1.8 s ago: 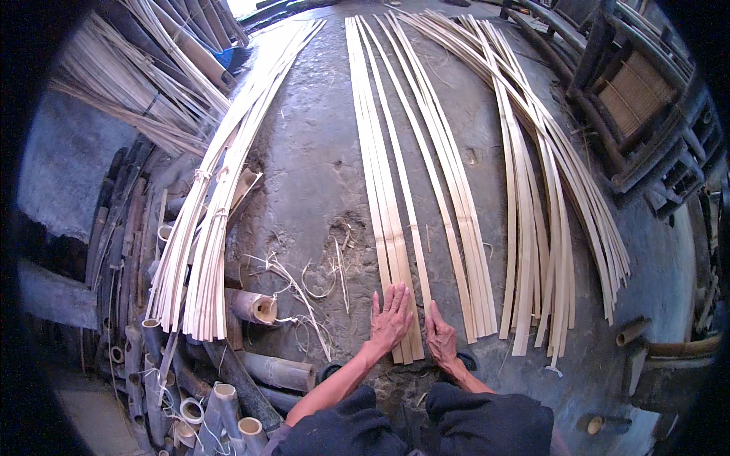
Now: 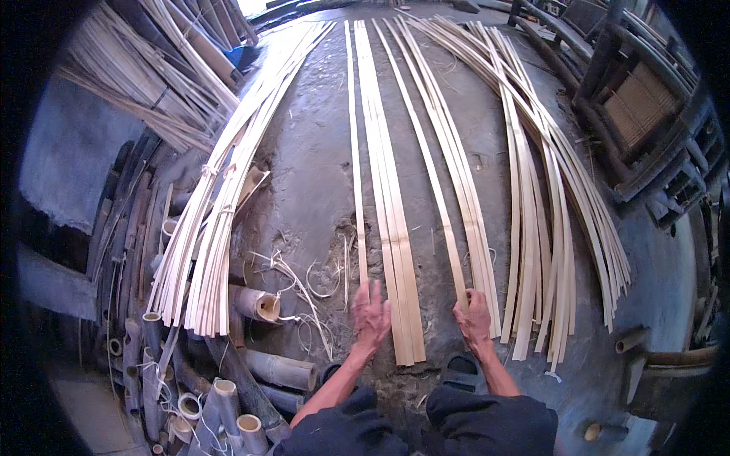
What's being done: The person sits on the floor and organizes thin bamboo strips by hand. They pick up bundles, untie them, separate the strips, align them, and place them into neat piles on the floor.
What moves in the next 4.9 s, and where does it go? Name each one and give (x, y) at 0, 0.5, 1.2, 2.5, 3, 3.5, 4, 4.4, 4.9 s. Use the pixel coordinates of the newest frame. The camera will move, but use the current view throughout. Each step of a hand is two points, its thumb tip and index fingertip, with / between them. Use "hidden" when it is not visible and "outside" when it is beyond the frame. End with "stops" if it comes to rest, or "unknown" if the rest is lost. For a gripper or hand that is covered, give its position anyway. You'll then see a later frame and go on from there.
long pale bamboo strip: (439, 196) (407, 195) (401, 189) (368, 204) stops
long pale bamboo strip: (456, 187) (456, 187) (456, 187) (456, 187) (456, 187) (456, 187) (456, 187) (456, 187) (464, 201)
left hand: (386, 304)/(374, 284) (413, 313)/(408, 288) (400, 285)/(398, 275) (384, 293)/(370, 276) (381, 295)/(362, 275) (376, 303)/(364, 283) (374, 307)/(359, 285) (416, 318)/(409, 290) (415, 319)/(409, 291)
right hand: (460, 303)/(467, 292) (425, 313)/(430, 297) (416, 320)/(424, 299) (386, 337)/(390, 310) (389, 337)/(391, 312) (412, 324)/(413, 309) (476, 302)/(485, 285) (474, 302)/(481, 289) (478, 302)/(486, 293)

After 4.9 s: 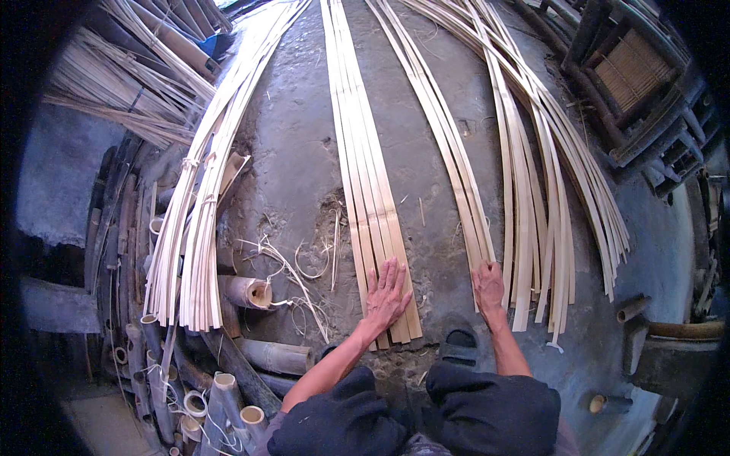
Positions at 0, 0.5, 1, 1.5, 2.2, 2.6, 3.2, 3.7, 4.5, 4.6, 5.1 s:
long pale bamboo strip: (451, 169) (433, 167) (391, 169) (386, 167) (352, 170) (350, 170) (337, 171) stops
long pale bamboo strip: (457, 169) (457, 169) (457, 169) (457, 169) (457, 169) (457, 169) (457, 169) (457, 169) (442, 165) (444, 162) (423, 160)
left hand: (410, 294)/(401, 266) (409, 294)/(401, 266) (407, 294)/(400, 266) (400, 288)/(391, 263) (374, 278)/(370, 254) (375, 280)/(365, 255) (354, 248)/(355, 237) (353, 256)/(336, 241) (359, 265)/(338, 247) (367, 271)/(347, 250) unknown
right hand: (474, 272)/(481, 263) (453, 274)/(462, 256) (415, 289)/(423, 273) (413, 294)/(422, 275) (379, 298)/(384, 277) (376, 302)/(380, 280) (363, 308)/(368, 283) (360, 320)/(360, 291) (470, 276)/(478, 261) (467, 273)/(475, 260) (444, 288)/(454, 270)

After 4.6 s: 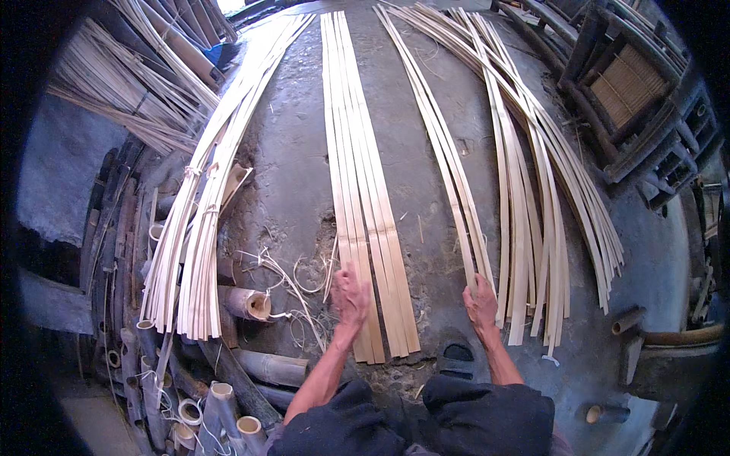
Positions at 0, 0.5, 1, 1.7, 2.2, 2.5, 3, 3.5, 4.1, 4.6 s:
long pale bamboo strip: (448, 182) (431, 181) (398, 182) (395, 189) stops
long pale bamboo strip: (460, 181) (460, 181) (460, 181) (460, 181) (460, 181) (460, 187) (441, 175) (395, 179) (406, 184) (410, 198)
right hand: (466, 290)/(474, 277) (443, 303)/(453, 286) (421, 304)/(429, 287) (415, 310)/(420, 291) (414, 313)/(420, 295) (465, 289)/(476, 277) (456, 287)/(465, 270) (424, 293)/(432, 273) (425, 302)/(430, 283) (424, 304)/(429, 286)

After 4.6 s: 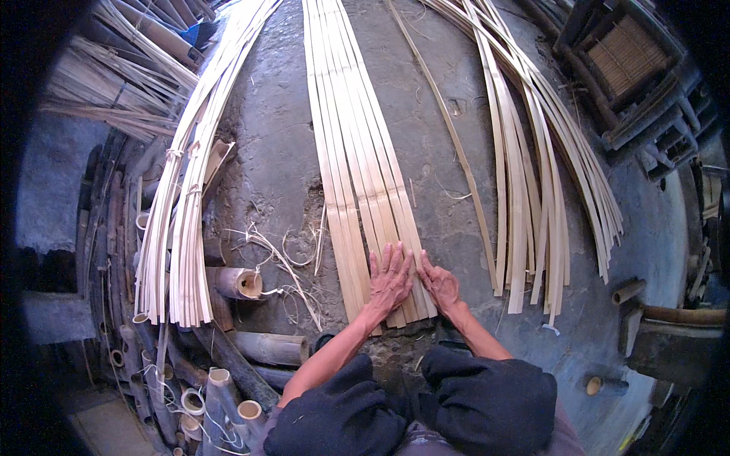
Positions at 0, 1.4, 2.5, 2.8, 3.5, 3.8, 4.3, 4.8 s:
long pale bamboo strip: (384, 157) (346, 150) (339, 155) (333, 155) (294, 157) (285, 159) (279, 166) (279, 166)
long pale bamboo strip: (394, 157) (383, 145) (377, 150) (397, 146) (396, 143) (343, 151) (297, 163) (307, 164)
left hand: (408, 279)/(410, 252) (376, 241)/(362, 228) (370, 253)/(363, 247) (370, 248)/(354, 236) (331, 260)/(315, 248) (308, 263)/(294, 253) (322, 239)/(313, 226) (333, 247)/(319, 231)
right hand: (419, 271)/(423, 252) (418, 266)/(422, 250) (411, 277)/(416, 260) (428, 264)/(438, 247) (424, 270)/(433, 249) (371, 269)/(378, 250) (336, 303)/(337, 277) (346, 309)/(344, 283)

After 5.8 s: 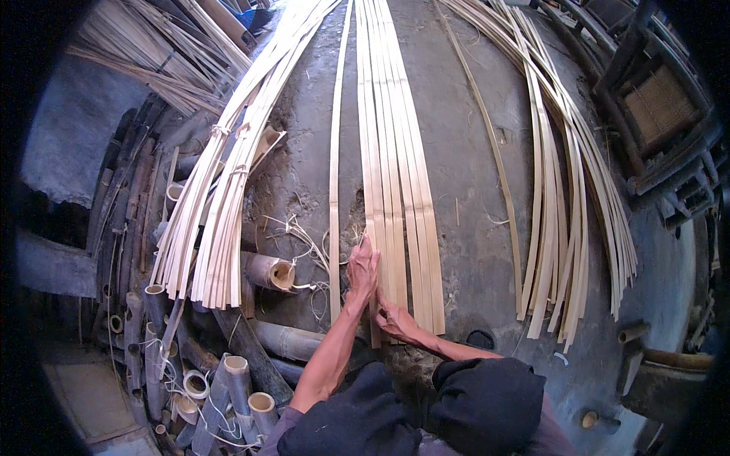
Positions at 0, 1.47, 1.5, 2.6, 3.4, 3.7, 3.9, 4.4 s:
long pale bamboo strip: (333, 166) (338, 164) (339, 162) (366, 165) (342, 162) stops
long pale bamboo strip: (367, 171) (371, 167) (375, 166) (407, 161) (364, 164) stops
left hand: (376, 253)/(365, 235) (346, 247)/(339, 239) (346, 247)/(338, 240) (376, 257)/(364, 243) (362, 234)/(351, 223) (373, 241)/(371, 237) (377, 244)/(365, 229) (376, 250)/(359, 232)
right hand: (378, 314)/(379, 283) (377, 313)/(384, 286) (377, 311)/(388, 282) (406, 291)/(424, 264) (370, 297)/(384, 272) (372, 309)/(377, 282) (413, 294)/(410, 275) (515, 279)/(523, 261)

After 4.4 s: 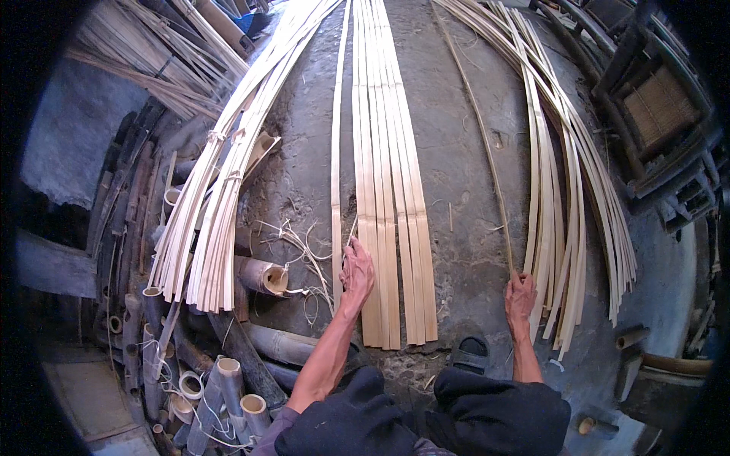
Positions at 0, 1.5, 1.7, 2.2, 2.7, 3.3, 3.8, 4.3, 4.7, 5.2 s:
long pale bamboo strip: (335, 169) (335, 169) (335, 169) (335, 169) (335, 169) (332, 170) (379, 159) (433, 170) (434, 171) (411, 165)
long pale bamboo strip: (494, 169) (425, 171) (425, 170) (425, 175) (426, 178) (423, 166) stops
left hand: (369, 257)/(352, 239) (430, 291)/(423, 263) (429, 292)/(422, 263) (428, 293)/(423, 263) (428, 292)/(421, 263) (340, 258)/(318, 238) (395, 239)/(392, 237) (434, 284)/(429, 256) (434, 289)/(437, 265) (412, 243)/(407, 229)
right hand: (510, 285)/(518, 267) (441, 291)/(445, 276) (438, 296)/(443, 280) (436, 299)/(442, 280) (434, 300)/(441, 280) (435, 305)/(437, 291) (408, 308)/(411, 285) (449, 291)/(456, 274) (450, 295)/(457, 276) (417, 303)/(423, 282)

